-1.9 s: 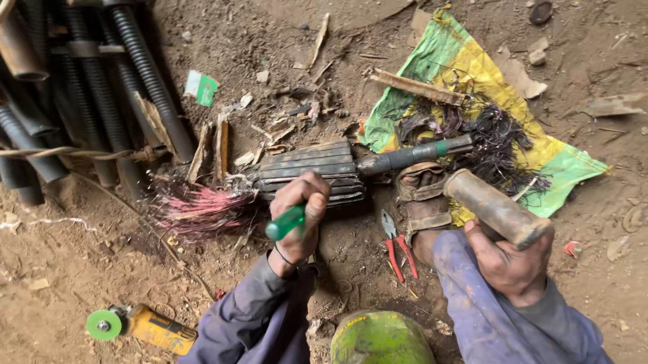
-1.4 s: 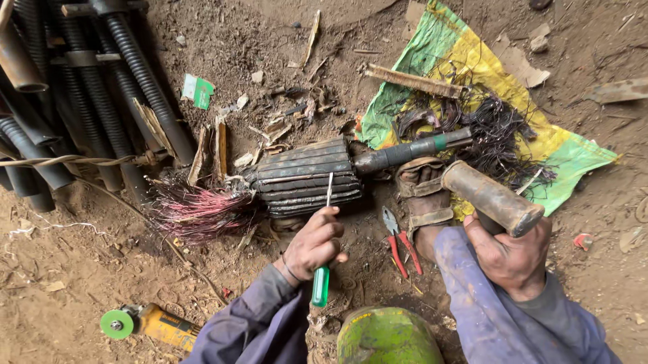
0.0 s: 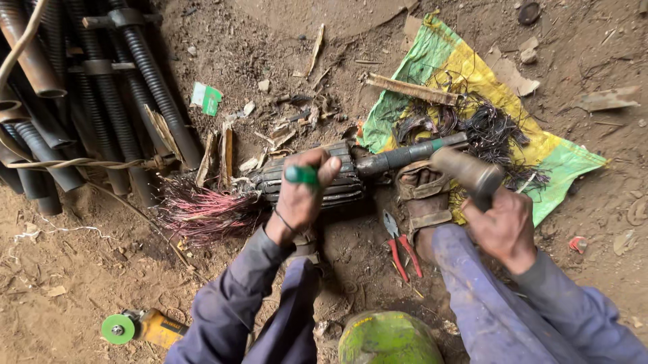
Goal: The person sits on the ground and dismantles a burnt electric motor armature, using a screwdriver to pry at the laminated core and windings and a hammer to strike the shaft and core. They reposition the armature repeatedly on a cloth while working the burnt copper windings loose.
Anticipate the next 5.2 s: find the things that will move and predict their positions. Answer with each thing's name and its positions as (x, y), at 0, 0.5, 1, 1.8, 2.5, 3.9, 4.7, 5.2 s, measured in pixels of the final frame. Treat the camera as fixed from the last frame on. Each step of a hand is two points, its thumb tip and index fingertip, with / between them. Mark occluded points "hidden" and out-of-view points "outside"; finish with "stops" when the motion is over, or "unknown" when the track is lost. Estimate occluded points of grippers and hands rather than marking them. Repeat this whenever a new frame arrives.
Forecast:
green-handled screwdriver: (306, 177) (289, 114) (299, 185) (415, 213) (420, 191) stops
metal hammer: (474, 184) (498, 200) (496, 199) (495, 190) stops
left hand: (341, 159)/(319, 180) (321, 93)/(315, 119) (330, 161)/(307, 178) (423, 228)/(427, 211) (426, 206)/(431, 189) (333, 214)/(335, 197) (278, 215)/(278, 159) (282, 213)/(281, 155)
right hand: (464, 199)/(472, 195) (472, 214)/(475, 212) (483, 209)/(495, 204) (435, 227)/(433, 198) (440, 208)/(444, 192) (429, 197)/(428, 186) (427, 211)/(430, 191) (427, 209)/(429, 189)

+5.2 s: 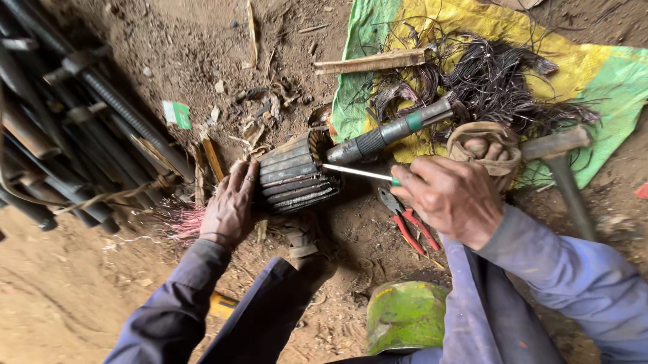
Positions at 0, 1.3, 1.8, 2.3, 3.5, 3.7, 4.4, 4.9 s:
green-handled screwdriver: (385, 178) (380, 142) (368, 144) (352, 147) (396, 141) (395, 136) (388, 136) (377, 142)
metal hammer: (560, 165) (560, 165) (560, 165) (560, 165) (574, 118) (588, 115) (532, 88) (513, 67)
motor armature with copper windings: (290, 176) (286, 175) (275, 180) stops
left hand: (269, 212)/(253, 156) (269, 210)/(255, 155) (336, 155)/(331, 96) (421, 136)/(375, 64) (430, 118)/(418, 103) (417, 119)/(412, 94) (413, 119)/(395, 93) (317, 137)/(299, 92)
right hand: (401, 194)/(400, 171) (371, 144)/(374, 130) (358, 115)/(373, 129) (376, 113)/(351, 38) (514, 153)/(496, 141) (520, 144)/(504, 136) (500, 113)/(506, 130) (398, 126)/(408, 128)

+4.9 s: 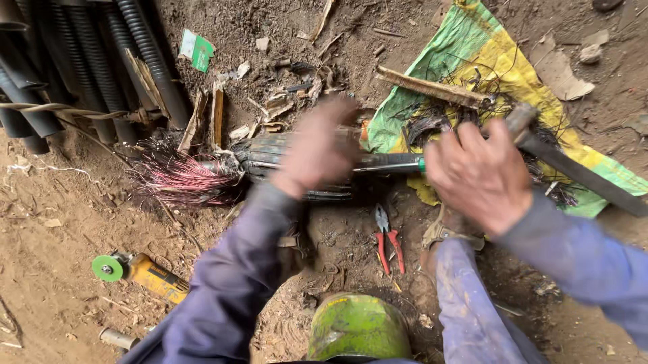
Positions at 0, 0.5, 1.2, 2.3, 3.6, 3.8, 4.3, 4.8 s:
green-handled screwdriver: (417, 165) (404, 126) (417, 161) (420, 195) (436, 201) (438, 197) (437, 198) (418, 222)
metal hammer: (542, 147) (542, 147) (542, 147) (542, 147) (530, 137) (534, 132) (592, 268) (586, 253)
left hand: (362, 139)/(366, 89) (313, 116)/(280, 107) (306, 120)/(281, 109) (302, 118)/(279, 106) (461, 200)/(457, 193) (462, 194)/(457, 186) (465, 219)/(452, 198) (435, 225)/(433, 217)
right hand: (444, 159)/(453, 164) (409, 106)/(425, 111) (424, 159)/(440, 153) (430, 209)/(426, 193) (515, 149)/(557, 139) (524, 155)/(557, 138) (597, 280)/(593, 281) (528, 239)/(534, 252)

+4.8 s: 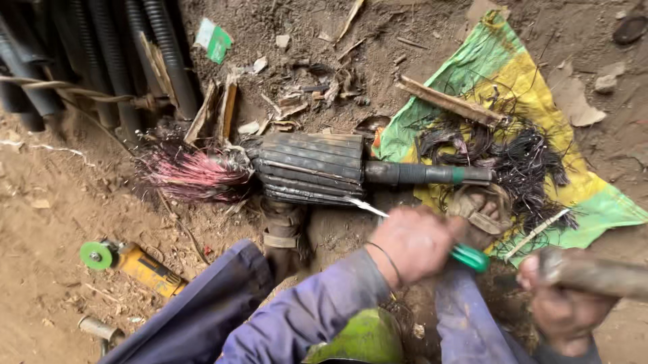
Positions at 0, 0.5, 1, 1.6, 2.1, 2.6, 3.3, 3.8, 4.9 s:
green-handled screwdriver: (425, 235) (433, 233) (365, 155) (330, 250) (266, 225) (317, 253) (268, 134) (319, 237) (433, 202)
metal hammer: (587, 278) (572, 263) (561, 251) (530, 182) (546, 184) (546, 184) (543, 181) (581, 168) (581, 168)
left hand: (442, 238)/(441, 231) (456, 238)/(455, 230) (394, 160)/(385, 163) (365, 234)/(346, 234) (295, 198)/(299, 201) (348, 240)/(332, 237) (300, 132)/(297, 142) (350, 237)/(321, 226) (454, 204)/(449, 202)
right hand: (530, 260)/(536, 273) (522, 256)/(528, 250) (513, 248)/(518, 239) (507, 188)/(530, 191) (521, 190)/(529, 200) (522, 191)/(526, 198) (517, 184)/(524, 201) (535, 205)/(546, 200) (458, 222)/(461, 204)

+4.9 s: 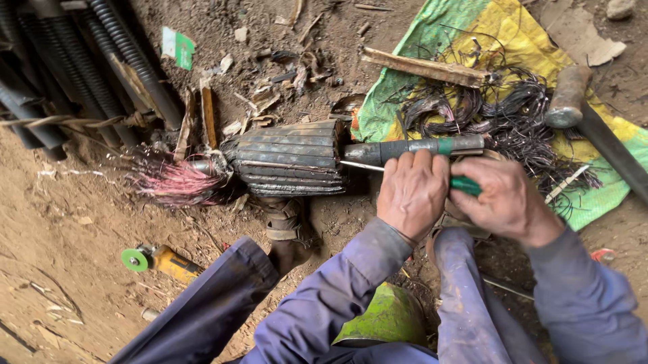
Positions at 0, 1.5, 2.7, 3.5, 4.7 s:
green-handled screwdriver: (420, 177) (410, 141) hidden (414, 174) (399, 122)
left hand: (442, 177)/(435, 175) (433, 119)/(425, 105) (307, 114)/(299, 120) (303, 117)/(297, 116) (308, 113)/(300, 119)
right hand: (450, 195)/(451, 175) (419, 63)/(417, 52) unknown

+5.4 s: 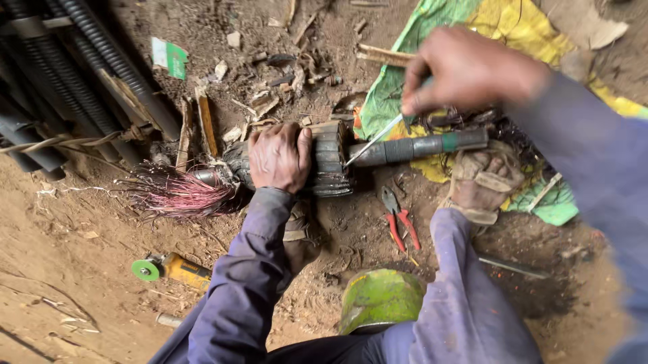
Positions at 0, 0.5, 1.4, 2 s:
green-handled screwdriver: (399, 118) (392, 104) (404, 127) (401, 135)
motor armature with copper windings: (303, 161) (307, 160) (297, 178) (301, 181)
right hand: (367, 134)/(368, 117) (377, 112)/(373, 100) (391, 115)/(419, 119) (397, 134)/(411, 113)

